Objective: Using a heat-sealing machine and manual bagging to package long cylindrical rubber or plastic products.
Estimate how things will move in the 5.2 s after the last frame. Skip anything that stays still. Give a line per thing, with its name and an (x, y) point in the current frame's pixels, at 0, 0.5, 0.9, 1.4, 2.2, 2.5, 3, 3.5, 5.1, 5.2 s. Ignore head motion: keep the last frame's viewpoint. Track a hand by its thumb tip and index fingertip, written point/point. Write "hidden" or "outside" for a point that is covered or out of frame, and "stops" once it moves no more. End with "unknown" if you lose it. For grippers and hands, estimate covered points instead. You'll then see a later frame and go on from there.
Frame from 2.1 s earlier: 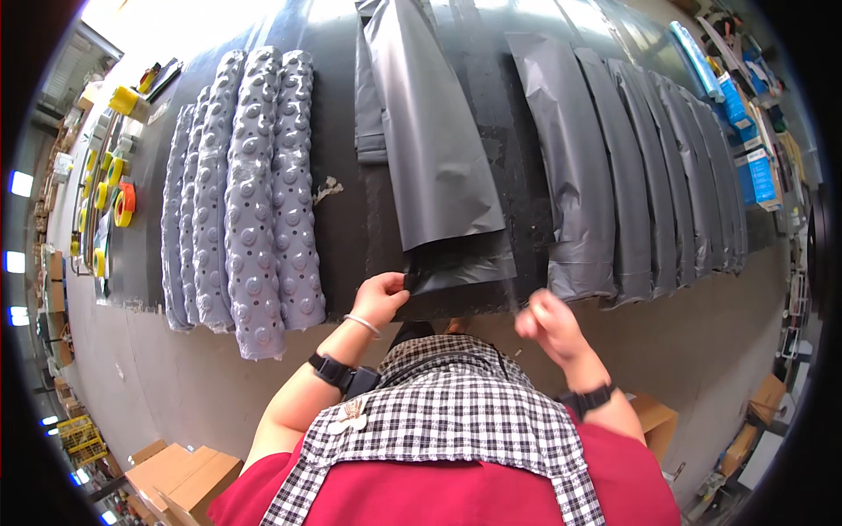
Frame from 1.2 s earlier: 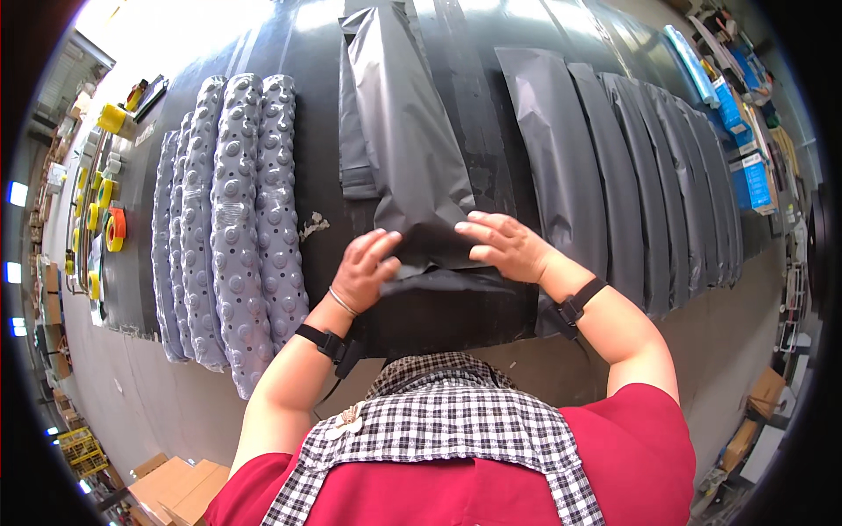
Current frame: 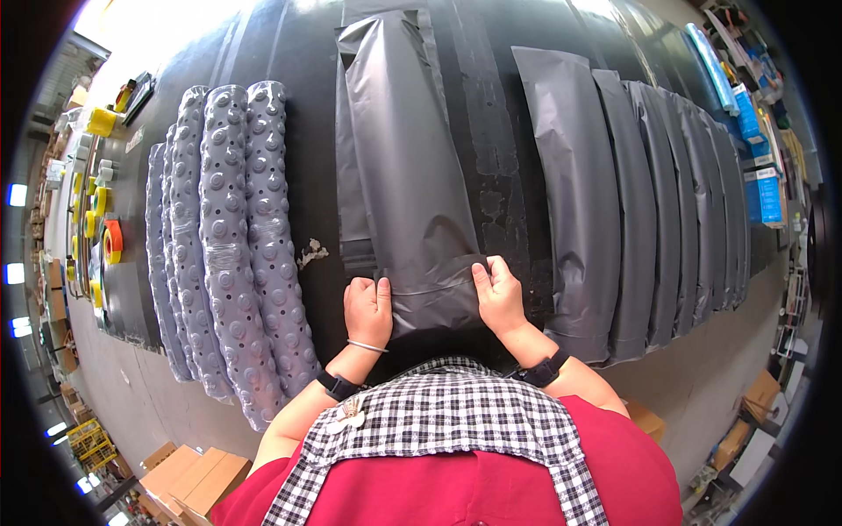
filled gray mailer bag: (410, 178) (405, 174) (414, 155) (515, 196) (525, 191) stops
left hand: (386, 280)/(379, 295) (379, 261)/(362, 249) (454, 226)/(425, 209) (508, 325)/(497, 278) (428, 422)/(430, 409) (395, 434)/(393, 426) (360, 452)/(356, 447) (344, 460)/(338, 455) (140, 280)/(132, 270) (142, 276)/(127, 253)
right hand: (474, 264)/(481, 269) (457, 260)/(470, 242) (429, 296)/(481, 229) (532, 341)/(563, 304) (491, 423)/(489, 415) (517, 437)/(515, 427) (539, 446)/(539, 443) (545, 454)/(551, 451) (228, 218)/(257, 184) (341, 170)/(362, 137)

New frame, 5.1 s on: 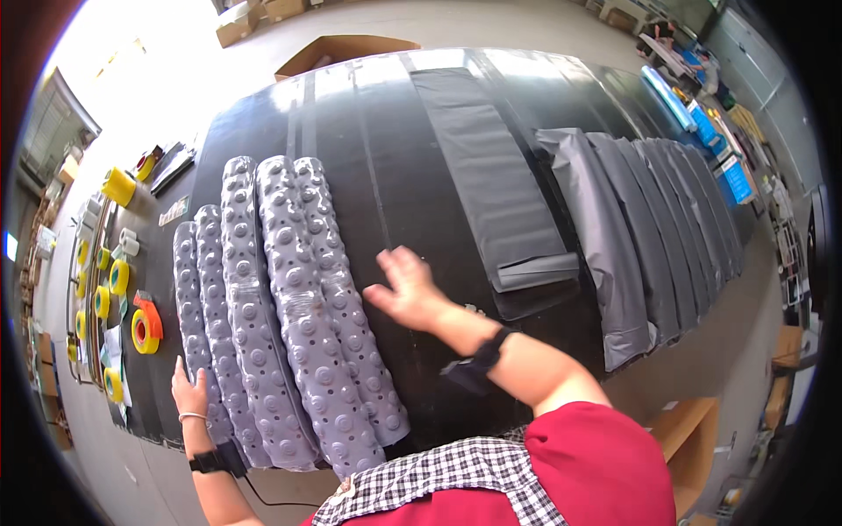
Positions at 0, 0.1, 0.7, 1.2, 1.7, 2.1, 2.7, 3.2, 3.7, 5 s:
gray plastic mailer bag: (489, 171) (489, 171) (499, 191) (477, 185) (399, 212) (424, 224) (413, 224) (398, 221) (398, 210) (389, 198)
rolled lavender suction-cup mat: (303, 316) (303, 316) (303, 316) (303, 316) (287, 322) (337, 294) (552, 316) (490, 380) (478, 387) (428, 342)
left hand: (200, 371)/(185, 358) (234, 363)/(209, 333) (486, 293)/(494, 262) (487, 321)/(493, 282) (335, 357)/(267, 315) (381, 331)/(336, 287) (436, 341)/(435, 326) (427, 331)/(424, 330) (420, 311)/(417, 309) (403, 297)/(396, 290)
right hand: (363, 294)/(382, 261) (483, 242)/(496, 213) (540, 311)/(557, 314) (487, 219)/(496, 187) (411, 256)/(418, 218) (428, 331)/(411, 298) (578, 386)/(592, 342) (577, 473)/(572, 429) (564, 474)/(566, 429) (459, 289)/(477, 272)

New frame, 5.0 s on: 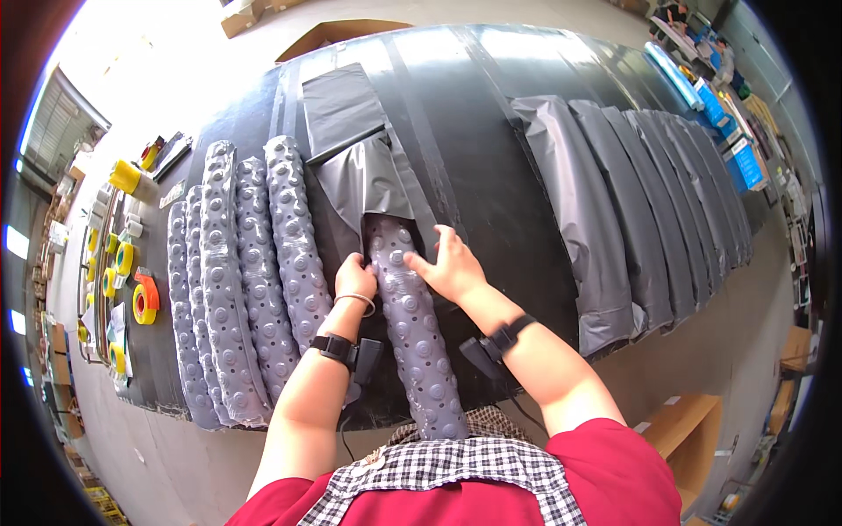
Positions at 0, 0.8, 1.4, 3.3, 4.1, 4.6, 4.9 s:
gray plastic mailer bag: (364, 171) (390, 238) (381, 218) (376, 245) (384, 249) stops
rolled lavender suction-cup mat: (410, 316) (433, 383) hidden hidden hidden hidden hidden
left hand: (374, 266)/(369, 260) (401, 383)/(403, 368) (414, 382)/(418, 376) (404, 409)/(395, 415) (375, 348)/(380, 339) (389, 361)/(390, 352) (400, 372)/(400, 364)
right hand: (416, 254)/(440, 240) (475, 413)/(467, 407) (419, 349)/(417, 340) (558, 410)/(559, 409) (461, 306)/(454, 307) (467, 324)/(467, 323) (472, 334)/(470, 330)

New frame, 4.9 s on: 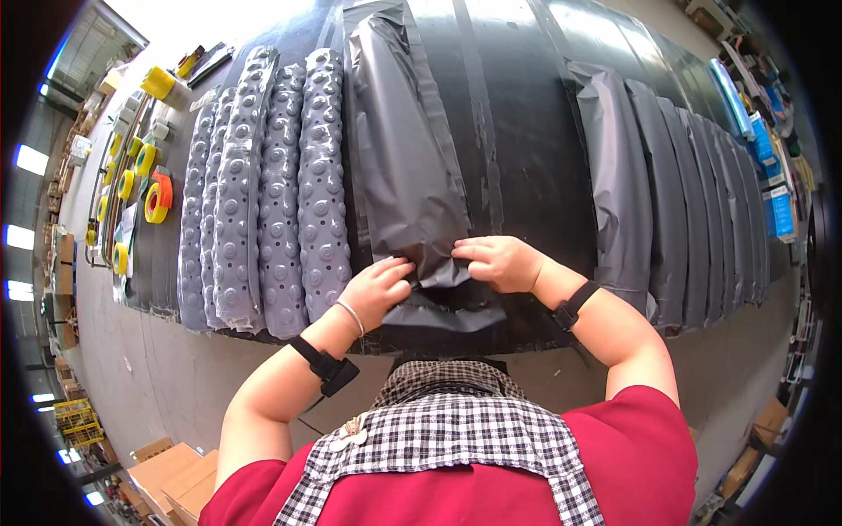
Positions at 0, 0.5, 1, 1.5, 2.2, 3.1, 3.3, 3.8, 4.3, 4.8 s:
gray plastic mailer bag: (408, 171) (415, 214) (408, 213) (407, 211) (406, 211) (480, 181) (560, 188) (580, 185) stops
left hand: (398, 300)/(401, 290) (391, 328)/(396, 336) (365, 311)/(367, 344) (384, 304)/(383, 335) (429, 360)/(411, 312) (469, 285)/(454, 240) (555, 272)/(535, 228) (575, 270)/(565, 231) (344, 257)/(291, 213) (380, 273)/(372, 239)
right hand: (481, 275)/(480, 270) (472, 327)/(476, 319) (474, 300)/(483, 303) (460, 301)/(471, 303) (459, 304)/(470, 306) (465, 316)/(506, 255) (540, 293)/(574, 253) (571, 285)/(620, 254) (517, 301)/(528, 268) (402, 236)/(397, 213)

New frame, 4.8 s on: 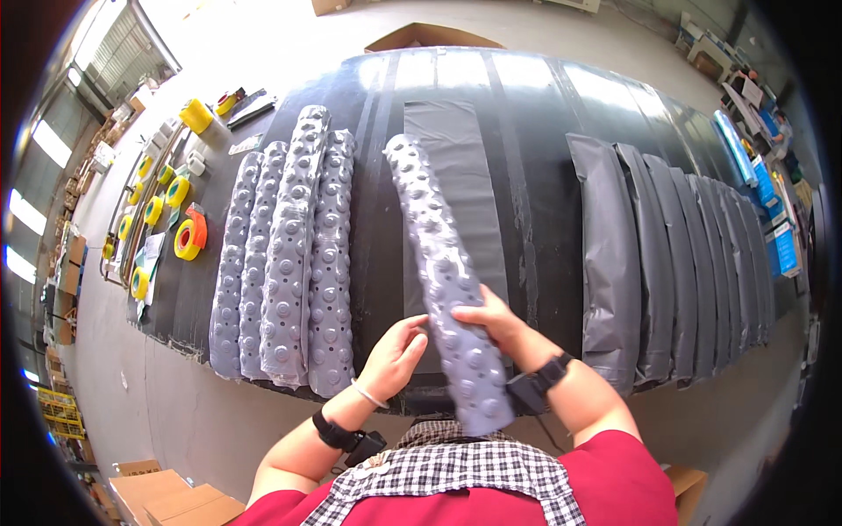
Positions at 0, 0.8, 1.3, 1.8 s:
gray plastic mailer bag: (471, 217) (424, 180) (415, 178) (455, 182)
rolled lavender suction-cup mat: (447, 276) (545, 305) (492, 325) (481, 340)
left hand: (433, 344)/(425, 312) (437, 241)/(433, 207) (424, 259)/(423, 254) (435, 265)/(431, 253)
right hand: (459, 312)/(450, 289) (531, 385)/(580, 347) (525, 444)/(546, 392) (517, 439)/(532, 393)

